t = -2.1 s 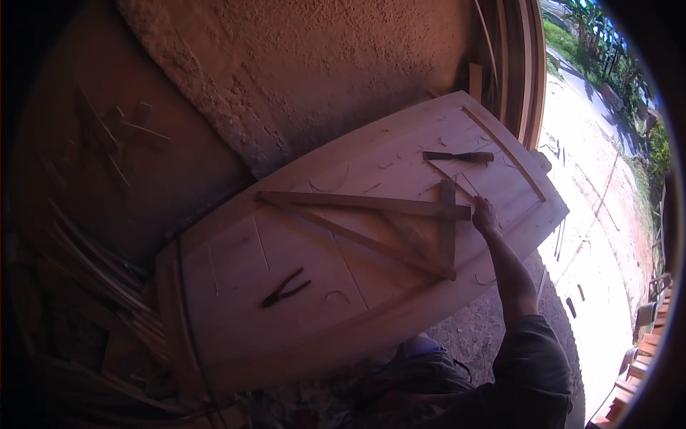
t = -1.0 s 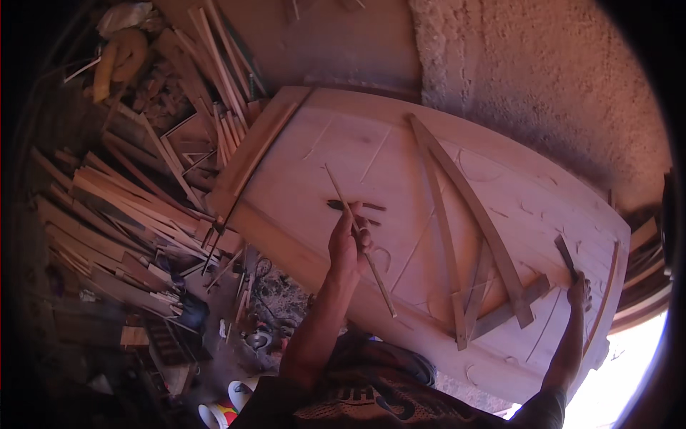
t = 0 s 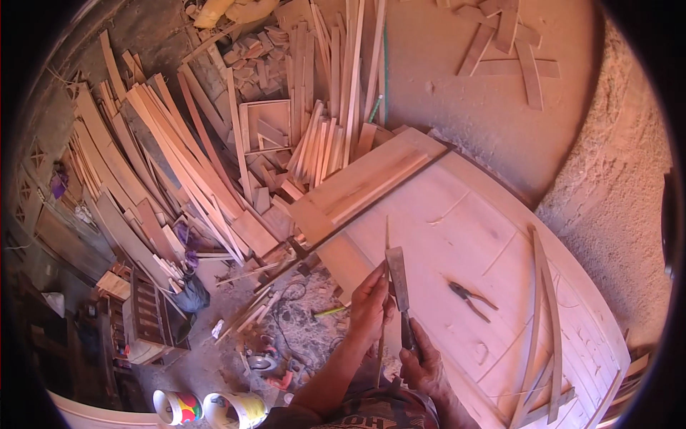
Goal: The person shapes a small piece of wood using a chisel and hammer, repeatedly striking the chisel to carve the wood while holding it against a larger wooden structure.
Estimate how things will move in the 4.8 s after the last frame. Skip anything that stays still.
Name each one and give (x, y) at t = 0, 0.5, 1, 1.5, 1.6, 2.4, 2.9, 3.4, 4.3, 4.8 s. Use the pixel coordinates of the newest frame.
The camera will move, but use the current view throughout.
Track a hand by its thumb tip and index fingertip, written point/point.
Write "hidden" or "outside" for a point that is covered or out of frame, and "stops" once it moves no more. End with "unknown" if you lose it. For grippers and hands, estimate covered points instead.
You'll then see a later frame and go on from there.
thin wooden stick: (385, 298) (356, 268) (389, 294) (387, 247) (388, 249) (377, 240) (376, 233) (384, 238) stops
wide chisel with wooden handle: (404, 309) (372, 281) (461, 210) (405, 265) (416, 240) (404, 229) (394, 251) (444, 214) (404, 256) (409, 244)
left hand: (385, 278)/(387, 261) (357, 244)/(363, 229) (398, 283)/(403, 259) (392, 230)/(398, 209) (397, 244)/(403, 221) (384, 236)/(384, 207) (378, 208)/(380, 188) (388, 220)/(393, 202) (388, 212)/(395, 192) (385, 211)/(390, 192)
right hand: (406, 355)/(416, 322) (383, 324)/(387, 296) (446, 261)/(458, 234) (404, 309)/(411, 283) (419, 284)/(428, 258) (410, 271)/(417, 244) (395, 300)/(402, 268) (436, 265)/(448, 233) (403, 304)/(411, 274) (410, 294)/(417, 267)

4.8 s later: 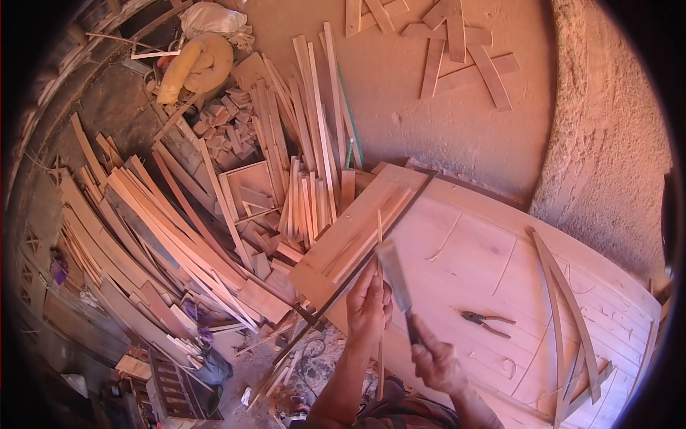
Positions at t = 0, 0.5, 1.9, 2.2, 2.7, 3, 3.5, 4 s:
thin wooden stick: (382, 300) (388, 357) (366, 311) (386, 338) (379, 348) (361, 322) (369, 351) (362, 326)
wide chisel with wooden handle: (406, 307) (458, 230) (390, 322) (420, 265) (401, 283) (392, 313) (398, 284) (382, 321)
left hand: (376, 281)/(376, 258) (374, 299)/(375, 280) (359, 286)/(360, 264) (378, 308)/(382, 287) (377, 307)/(381, 287) (353, 290)/(362, 274) (369, 309)/(377, 291) (356, 296)/(364, 281)
right hand: (420, 348)/(421, 320) (454, 282)/(455, 254) (404, 356)/(403, 328) (420, 315)/(423, 286) (412, 330)/(413, 300) (407, 349)/(406, 322) (411, 322)/(411, 294) (397, 352)/(395, 324)

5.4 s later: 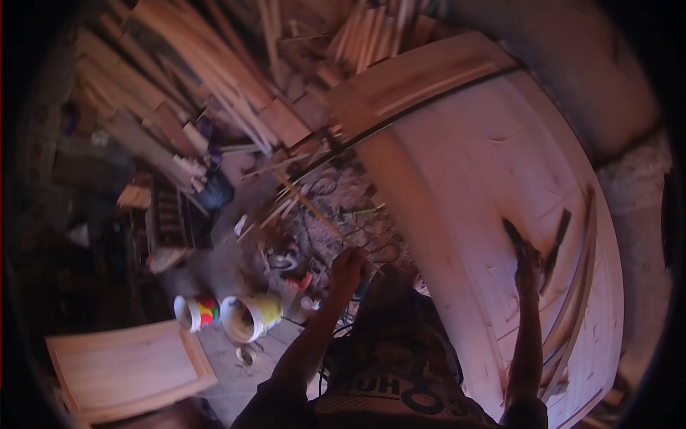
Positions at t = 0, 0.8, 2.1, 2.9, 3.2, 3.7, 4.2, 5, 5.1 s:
thin wooden stick: (319, 214) (310, 402) (350, 375) (335, 369) (322, 361) (251, 312) (285, 119) (346, 103) (357, 90)
pliers: (518, 241) (475, 224) hidden hidden hidden hidden hidden hidden hidden
hammer with green handle: (370, 210) (370, 210) (370, 210) (370, 223) (372, 237) (351, 258) (453, 228) stops
left hand: (364, 253)/(368, 260) (349, 390)/(355, 387) (368, 341)/(372, 339) (365, 349)/(367, 349) (360, 338)/(360, 340) (282, 283)/(291, 281) (335, 118)/(338, 120) (362, 110)/(362, 112) (367, 110)/(367, 111)
right hand: (520, 252)/(528, 242) (472, 216)/(475, 228) (361, 243)/(357, 239) (373, 233)/(377, 229) (372, 244)/(376, 235) (338, 244)/(333, 239) (445, 219)/(440, 223) (450, 226)/(447, 233) (450, 224)/(447, 231)

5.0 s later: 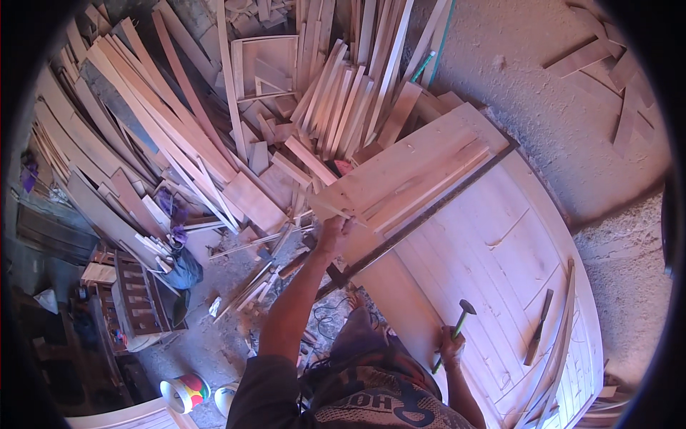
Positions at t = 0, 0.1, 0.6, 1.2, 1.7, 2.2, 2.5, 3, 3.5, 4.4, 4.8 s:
thin wooden stick: (337, 210) (348, 195) (363, 200) (358, 202) (363, 182) (358, 185) (368, 187) (368, 193) (369, 196) (376, 198) (369, 206)
hammer with green handle: (453, 335) (454, 335) (454, 335) (452, 287) (445, 260) (428, 232) (415, 188) (475, 176) (398, 191) (430, 178) (387, 194)
left hand: (355, 220)/(354, 220) (361, 220)/(360, 220) (368, 222)/(365, 223) (377, 211)/(377, 207) (373, 174)/(379, 196) (370, 177)/(371, 203) (377, 180)/(374, 204) (379, 184)/(376, 205) (378, 191)/(374, 213) (382, 192)/(381, 207) (374, 193)/(370, 213)
right hand: (446, 327)/(443, 330) (447, 326)/(443, 329) (447, 327)/(443, 330) (446, 293)/(446, 289) (441, 271)/(447, 255) (432, 254)/(431, 229) (437, 221)/(431, 174) (438, 214)/(432, 164) (435, 209)/(417, 175) (434, 211)/(420, 179) (430, 218)/(404, 189)

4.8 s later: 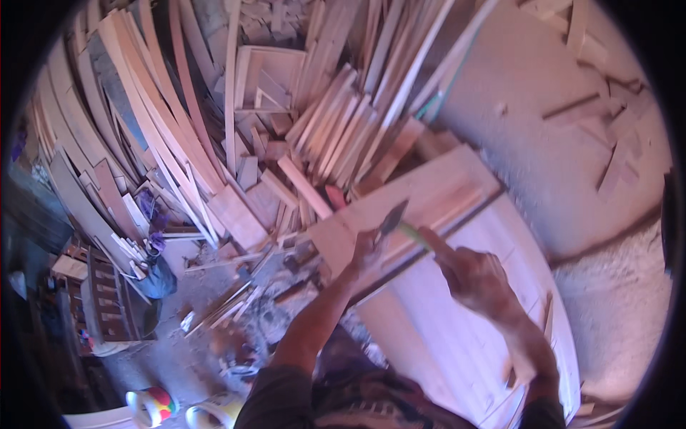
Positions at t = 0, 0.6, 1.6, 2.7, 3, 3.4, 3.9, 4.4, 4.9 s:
wide chisel with wooden handle: (549, 347) (549, 347) (549, 347) (549, 347) (549, 347) (522, 358) (456, 312) (415, 287) (413, 269)
hammer with green handle: (418, 237) (419, 237) (477, 219) (505, 354) (532, 385) (517, 378) (476, 348) (475, 315) (472, 327)
left hand: (385, 229)/(378, 247) (386, 232)/(387, 242) (391, 228)/(385, 243) (339, 315)/(346, 314) (359, 284)/(366, 283) (350, 282)/(359, 281) (381, 352)/(378, 348) (431, 298)/(431, 294) (428, 276)/(428, 270)
right hand: (452, 261)/(434, 233) (454, 261)/(433, 238) (456, 245)/(463, 208) (494, 360)/(505, 356) (524, 385)/(528, 383) (507, 381)/(511, 382) (475, 344)/(467, 332) (476, 308)/(466, 304) (474, 325)/(474, 314)

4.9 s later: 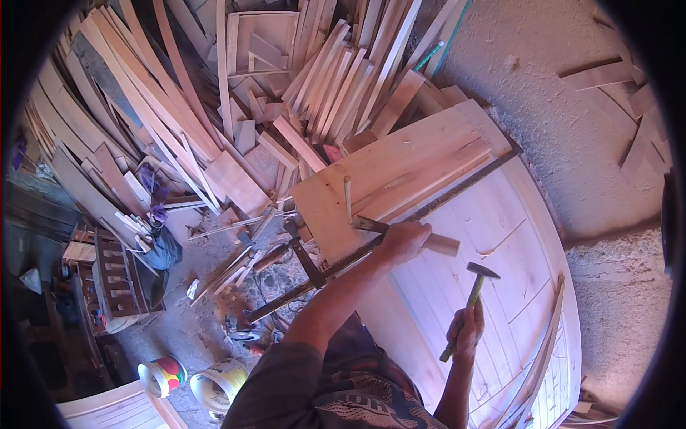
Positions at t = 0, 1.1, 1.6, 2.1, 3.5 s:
wide chisel with wooden handle: (405, 235) (296, 226) (313, 243) hidden (400, 331)
hammer with green handle: (468, 307) (470, 261) (275, 204) (246, 252) (453, 296)
left hand: (423, 244)/(422, 237) (286, 220)/(268, 217) (305, 238)/(293, 238) (311, 241)/(299, 237) (405, 322)/(421, 316)
right hand: (470, 305)/(473, 292) (464, 271)/(479, 239) (302, 224)/(263, 196) (253, 259)/(256, 250) (449, 300)/(461, 285)

